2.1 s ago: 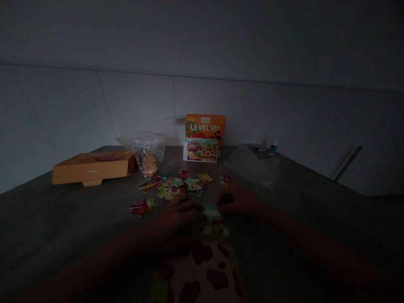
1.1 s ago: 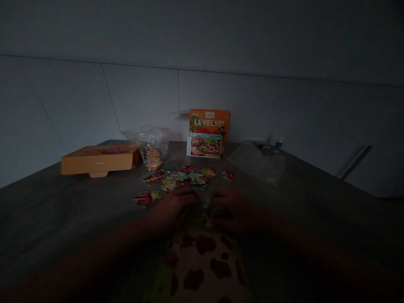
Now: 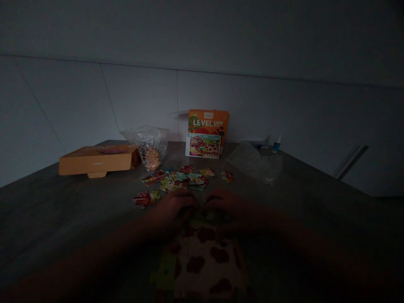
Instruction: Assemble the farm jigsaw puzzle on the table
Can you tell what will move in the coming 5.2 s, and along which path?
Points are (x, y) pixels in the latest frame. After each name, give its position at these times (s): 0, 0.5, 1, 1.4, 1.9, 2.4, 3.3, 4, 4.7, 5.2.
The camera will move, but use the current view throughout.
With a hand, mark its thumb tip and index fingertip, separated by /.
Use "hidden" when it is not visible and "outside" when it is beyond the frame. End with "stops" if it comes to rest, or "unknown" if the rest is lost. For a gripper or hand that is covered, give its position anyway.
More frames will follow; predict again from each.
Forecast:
assembled cow puzzle section: (205, 246) (208, 229) stops
left hand: (193, 209)/(199, 213) (194, 211)/(201, 213) (179, 190)/(171, 181) (176, 188)/(168, 179) (167, 180)/(163, 175) (160, 172)/(157, 169) (168, 180)/(164, 173) (175, 187)/(170, 178) (162, 176)/(159, 166) unknown
right hand: (216, 236)/(202, 214) (216, 217)/(207, 205) (214, 217)/(207, 206) (214, 218)/(208, 206) (214, 217)/(207, 204) (215, 216)/(207, 204) (221, 183)/(219, 173) (222, 183)/(223, 183) (217, 187)/(213, 181) (213, 190)/(209, 185)

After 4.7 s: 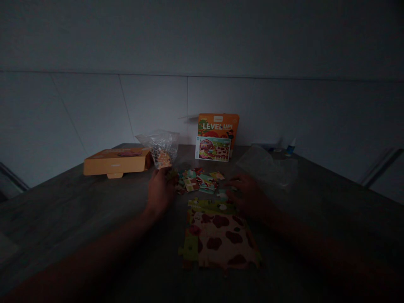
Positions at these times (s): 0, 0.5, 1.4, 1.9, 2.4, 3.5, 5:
right hand: (227, 191)/(223, 185) (223, 193)/(219, 188) (222, 195)/(218, 190) (222, 196)/(218, 191) (223, 196)/(217, 191) (233, 179)/(234, 185) (215, 204)/(215, 204)

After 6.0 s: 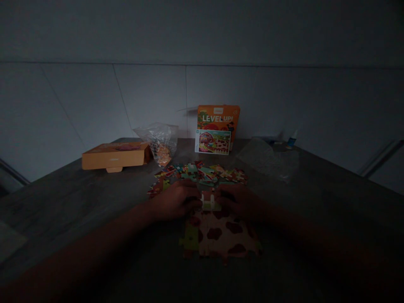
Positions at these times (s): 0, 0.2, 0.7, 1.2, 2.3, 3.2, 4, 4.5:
assembled cow puzzle section: (218, 224) (218, 224) (219, 222) (209, 214) (209, 213) (211, 212) (211, 212) (210, 208)
white fence puzzle piece: (210, 201) (211, 202) (221, 198) (237, 213) (252, 264) (252, 271) (250, 268) (244, 255)
left hand: (201, 203)/(200, 205) (201, 203)/(200, 205) (205, 261)/(216, 183) (200, 236)/(216, 198) (198, 261)/(231, 239) (199, 269)/(237, 261) (201, 262)/(235, 258) (208, 242)/(229, 247)
right hand: (217, 200)/(218, 204) (217, 198)/(217, 203) (228, 195)/(235, 200) (239, 204)/(252, 208) (250, 261)/(266, 252) (252, 269)/(267, 256) (255, 263)/(269, 252) (247, 249)/(258, 242)

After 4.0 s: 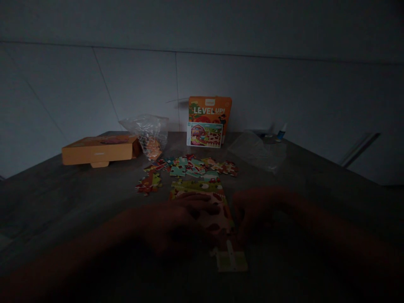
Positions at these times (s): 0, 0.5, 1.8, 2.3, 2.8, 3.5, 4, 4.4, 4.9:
assembled cow puzzle section: (199, 205) (198, 200) (192, 192) (191, 196) stops
white fence puzzle piece: (230, 255) (225, 242) (217, 230) (216, 235) stops
left hand: (188, 251)/(221, 246) (196, 233)/(216, 236) (194, 217)/(211, 219) (192, 217)/(209, 216) (189, 203)/(203, 206) (167, 172)/(170, 175) (166, 182)/(170, 185) (170, 186)/(172, 192) (169, 186)/(172, 192)
right hand: (240, 249)/(254, 238) (233, 237)/(245, 229) (222, 217)/(238, 213) (223, 218)/(238, 213) (218, 209)/(237, 211) (218, 205)/(237, 209) (221, 207)/(238, 209) (227, 210)/(240, 207) (226, 210)/(240, 206)

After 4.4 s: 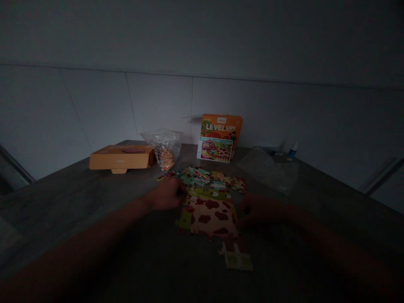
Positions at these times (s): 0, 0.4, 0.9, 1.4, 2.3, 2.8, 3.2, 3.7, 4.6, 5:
orange and green puzzle piece: hidden hidden hidden (166, 181) (203, 199) (208, 200) (209, 202) (210, 202) (235, 180) (236, 179)
left hand: (181, 198)/(183, 203) (180, 197)/(183, 203) (170, 181)/(177, 180) (174, 193)/(159, 195) (200, 208)/(203, 193) (196, 202)/(200, 199) (196, 204)/(202, 199) (197, 204)/(201, 211) (195, 205)/(204, 212) (196, 206)/(204, 212)
right hand: (237, 229)/(251, 227) (236, 228)/(250, 226) (236, 228)/(250, 227) (235, 228)/(251, 226) (212, 203)/(215, 209) (215, 202)/(225, 209) (217, 208)/(226, 212) (217, 209)/(226, 213) (235, 180)/(242, 191) (235, 183)/(242, 191)

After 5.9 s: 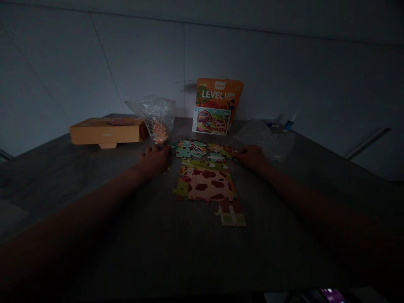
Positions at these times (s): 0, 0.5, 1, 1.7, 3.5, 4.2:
red barn puzzle piece: hidden hidden (164, 150) (207, 168) (173, 151) (168, 153)
left hand: (167, 161)/(169, 149) (168, 155)/(168, 152) (168, 153)/(164, 141) (201, 168)/(201, 163) (169, 147)/(170, 149) (164, 147)/(167, 145)
right hand: (231, 153)/(236, 160) (231, 154)/(236, 160) (231, 153)/(237, 159) (208, 173)/(209, 182) (233, 150)/(230, 148) (232, 151)/(234, 144)

